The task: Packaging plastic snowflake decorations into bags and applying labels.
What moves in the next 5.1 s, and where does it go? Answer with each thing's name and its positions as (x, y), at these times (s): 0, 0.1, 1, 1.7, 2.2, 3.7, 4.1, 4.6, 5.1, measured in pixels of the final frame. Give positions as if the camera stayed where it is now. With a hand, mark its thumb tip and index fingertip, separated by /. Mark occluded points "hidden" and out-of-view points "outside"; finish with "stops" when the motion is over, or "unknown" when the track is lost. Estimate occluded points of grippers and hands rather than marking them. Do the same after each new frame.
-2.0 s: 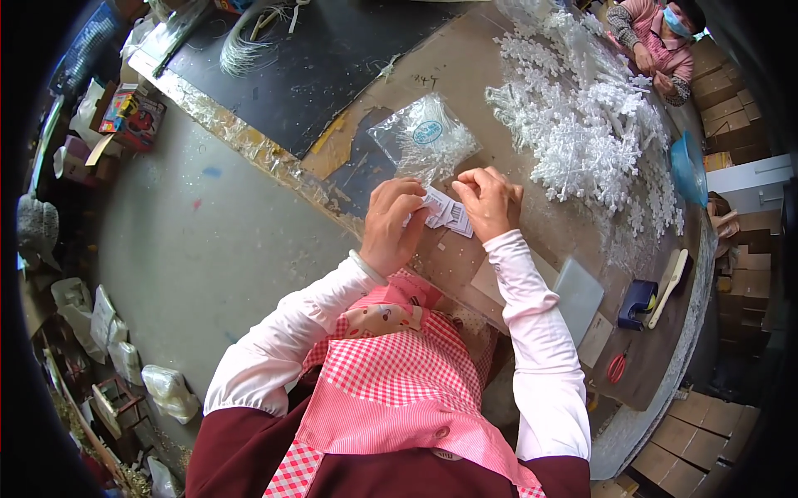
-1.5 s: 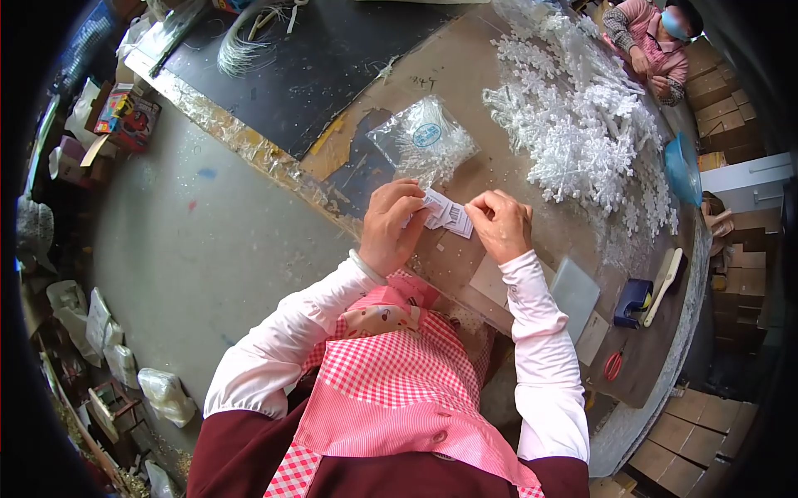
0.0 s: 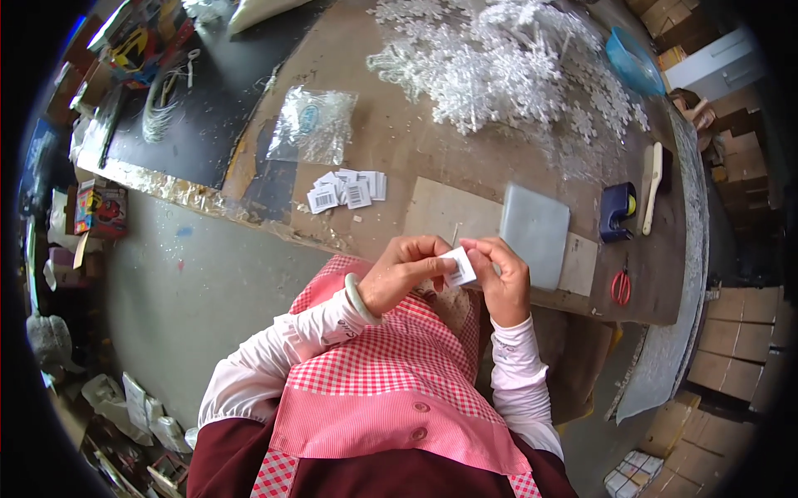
white barcode tag: (458, 266) (465, 281) (447, 254) (461, 242) (479, 245) (481, 246) (481, 234) (490, 226) (501, 201)
left hand: (454, 258)/(459, 264) (464, 274)/(468, 281) (448, 253)/(454, 243) (448, 256)/(462, 243) (424, 142)/(414, 137) (434, 140)/(430, 138) (477, 98)/(475, 100) (493, 88)/(493, 89) (503, 78)/(499, 80)
right hand: (475, 251)/(472, 242) (480, 250)/(475, 244) (477, 256)/(484, 255) (475, 251)/(477, 243) (495, 244)/(496, 242) (496, 247)/(497, 247) (498, 234)/(499, 233) (505, 226)/(508, 224) (516, 204)/(518, 202)

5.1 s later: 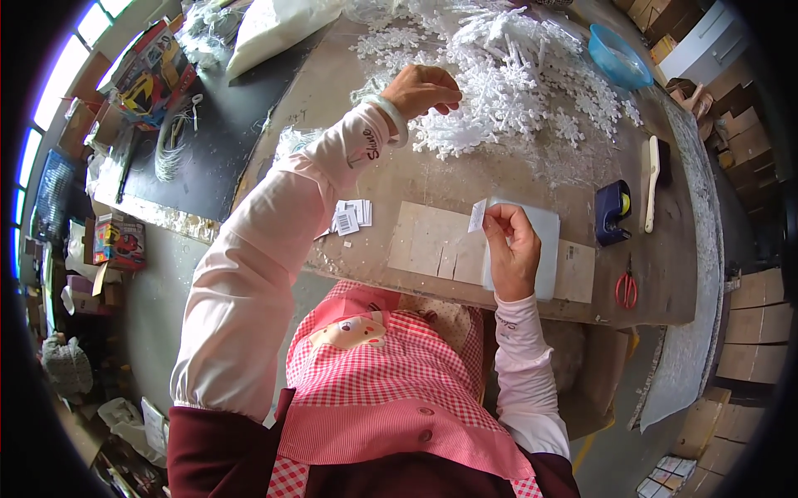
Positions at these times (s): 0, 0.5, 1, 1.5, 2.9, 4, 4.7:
white barcode tag: (478, 215) (464, 120) (456, 125) (482, 141) (431, 255) (413, 256) (409, 251)
white plastic snowflake: hidden hidden hidden (471, 159) (436, 209) stops
thin plastic tag fastener: hidden hidden hidden hidden (442, 265) (421, 255) (419, 252)
left hand: (467, 96)/(466, 99) (467, 104)/(467, 104) (464, 120)/(473, 111) (428, 137)/(429, 120) (427, 270)/(414, 260) (414, 256)/(413, 252) (410, 258)/(409, 255)
right hand: (493, 217)/(495, 215) (470, 135)/(472, 127) (481, 125)/(480, 126) (499, 144)/(491, 130) (459, 264)/(461, 261) (441, 253)/(443, 250) (434, 255)/(436, 253)

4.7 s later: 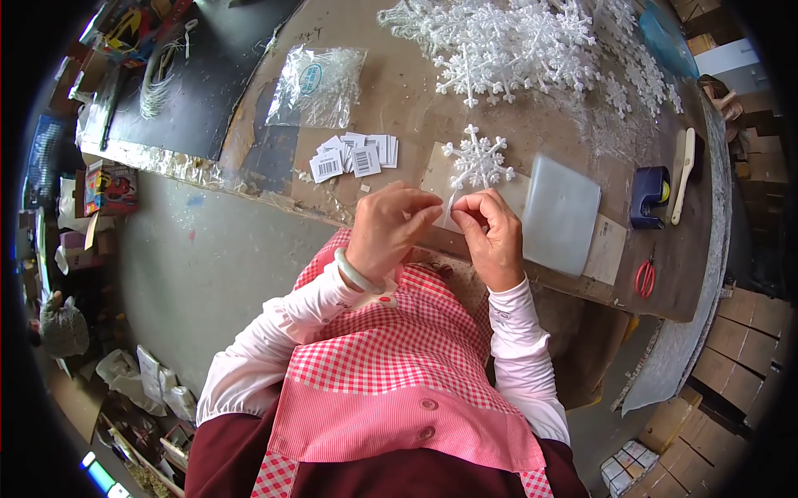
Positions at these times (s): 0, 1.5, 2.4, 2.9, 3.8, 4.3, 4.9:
white barcode tag: (449, 209) (466, 232) (447, 228) stops
white plastic snowflake: (478, 159) (478, 176) (493, 184) stops
clear plastic bag: hidden hidden (557, 212) (557, 212) (567, 222) (518, 277) (504, 273)
thin plastic tag fastener: (449, 204) (466, 223) hidden hidden hidden hidden hidden
left hand: (438, 211)/(436, 207) (464, 220)/(458, 201) (455, 222)/(460, 212) (500, 228)/(501, 220) (557, 231)/(569, 192) (523, 228)/(521, 227) (515, 244)/(519, 243)
right hand: (466, 209)/(469, 207) (480, 222)/(481, 221) (548, 234)/(560, 233) (563, 224)/(567, 229) (617, 222)/(612, 230) (597, 231)/(562, 227) (524, 245)/(546, 253)

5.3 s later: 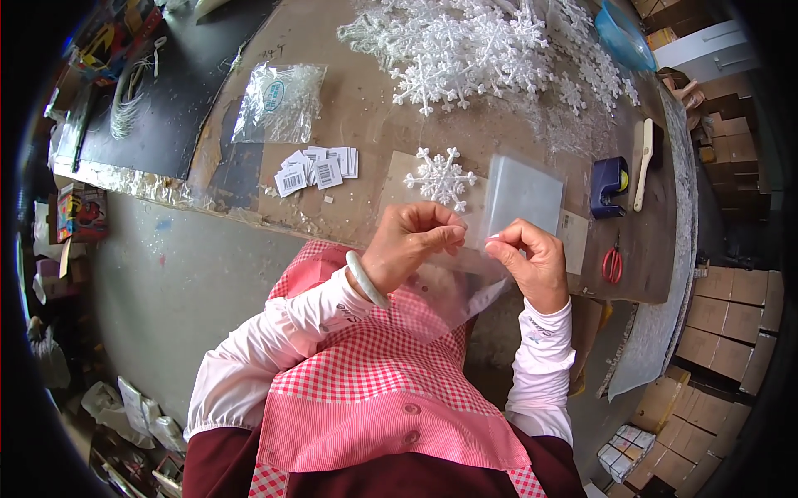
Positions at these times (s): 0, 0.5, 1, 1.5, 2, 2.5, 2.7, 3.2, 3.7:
clear plastic bag: (451, 284) (473, 279) (471, 221) (474, 222) (496, 165) (497, 132) (486, 136) (471, 117) (449, 102)
left hand: (464, 228)/(467, 229) (480, 240)/(484, 229) (491, 126)/(489, 131) (497, 173)/(501, 178) (505, 129)/(508, 130) (469, 125)/(482, 126) (470, 123)/(486, 125) (442, 110)/(469, 98) (419, 98)/(433, 81)
right hand: (494, 243)/(504, 249) (481, 252)/(500, 253) (515, 209)/(522, 205) (513, 199)/(522, 194) (524, 152)/(533, 150) (532, 149)/(536, 144) (513, 139)/(509, 134) (515, 139)/(488, 98) (462, 193)/(480, 165)

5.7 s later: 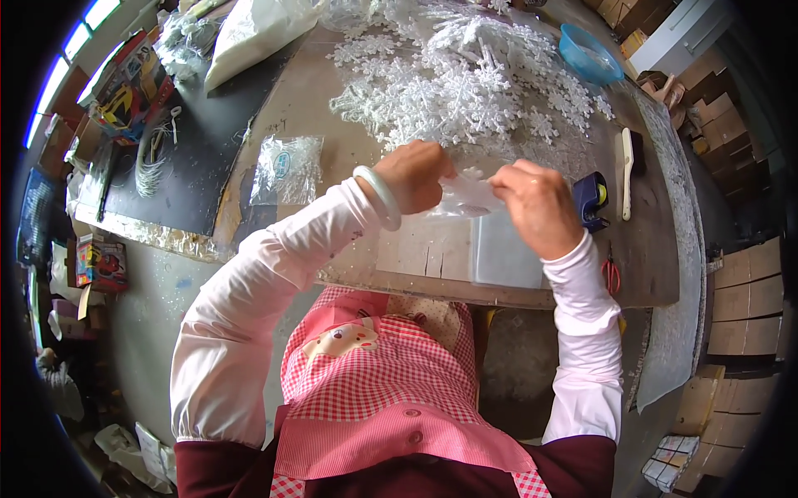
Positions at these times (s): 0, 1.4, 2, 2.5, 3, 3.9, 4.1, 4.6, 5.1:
white barcode tag: hidden (473, 247) (465, 258) (451, 246) (450, 256) (463, 263) (466, 263) hidden hidden
white plastic snowflake: (461, 203) (456, 219) (442, 227) (430, 218) (433, 226) (443, 237) (448, 239) (485, 235) (484, 235)
clear plastic bag: (465, 197) (469, 217) (456, 227) (441, 212) (439, 223) (448, 240) (452, 244) (480, 237) (477, 236)
left hand: (431, 182)/(453, 175) (461, 223)/(458, 220) (449, 236)/(450, 225) (426, 219)/(423, 213) (423, 227)/(421, 220) (436, 234)/(443, 228) (461, 236)/(464, 204) (472, 223)/(470, 220) (470, 223)/(470, 219)
right hand: (509, 189)/(505, 184) (514, 192)/(491, 172) (495, 181)/(493, 157) (525, 143)/(526, 133) (495, 205)/(494, 198) (483, 221)/(491, 218) (484, 227)/(496, 224) (605, 196)/(609, 192) (609, 207)/(606, 213)

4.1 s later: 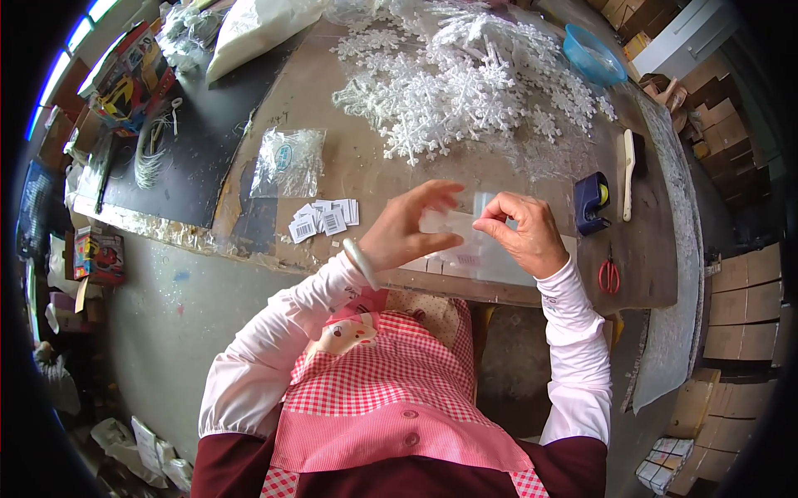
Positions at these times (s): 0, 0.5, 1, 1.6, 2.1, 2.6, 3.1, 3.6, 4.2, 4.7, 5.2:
white plastic snowflake: (451, 234) (475, 231) (473, 231) (472, 234) (462, 233) (454, 245) (469, 247) (543, 342) hidden hidden hidden
clear plastic bag: (454, 239) (482, 233) (479, 232) (476, 235) (466, 233) (460, 245) (472, 246) (545, 341) hidden hidden hidden
piece of clear tape: hidden hidden hidden hidden (571, 225) (481, 218) hidden hidden hidden hidden hidden
thin plastic tag fastener: hidden hidden hidden hidden hidden hidden hidden hidden hidden (495, 238) (447, 234)
left hand: (463, 232)/(466, 200) (474, 218)/(472, 216) (473, 219)/(472, 214) (470, 217)/(473, 212) (472, 215)/(472, 211) (476, 225)/(484, 219) (481, 226)/(479, 222) (485, 293)/(496, 278) (443, 268)/(451, 256) (444, 275)/(456, 255) (458, 256)/(461, 249)
right hand: (486, 223)/(498, 220) (607, 195)/(610, 190) (610, 206)/(607, 212) (610, 227)/(608, 227) (581, 224)/(578, 225) (493, 220)/(500, 203) (508, 223)/(522, 211) (584, 336)/(584, 323) (506, 257)/(515, 250) (506, 245)/(513, 246) (480, 258)/(486, 243)

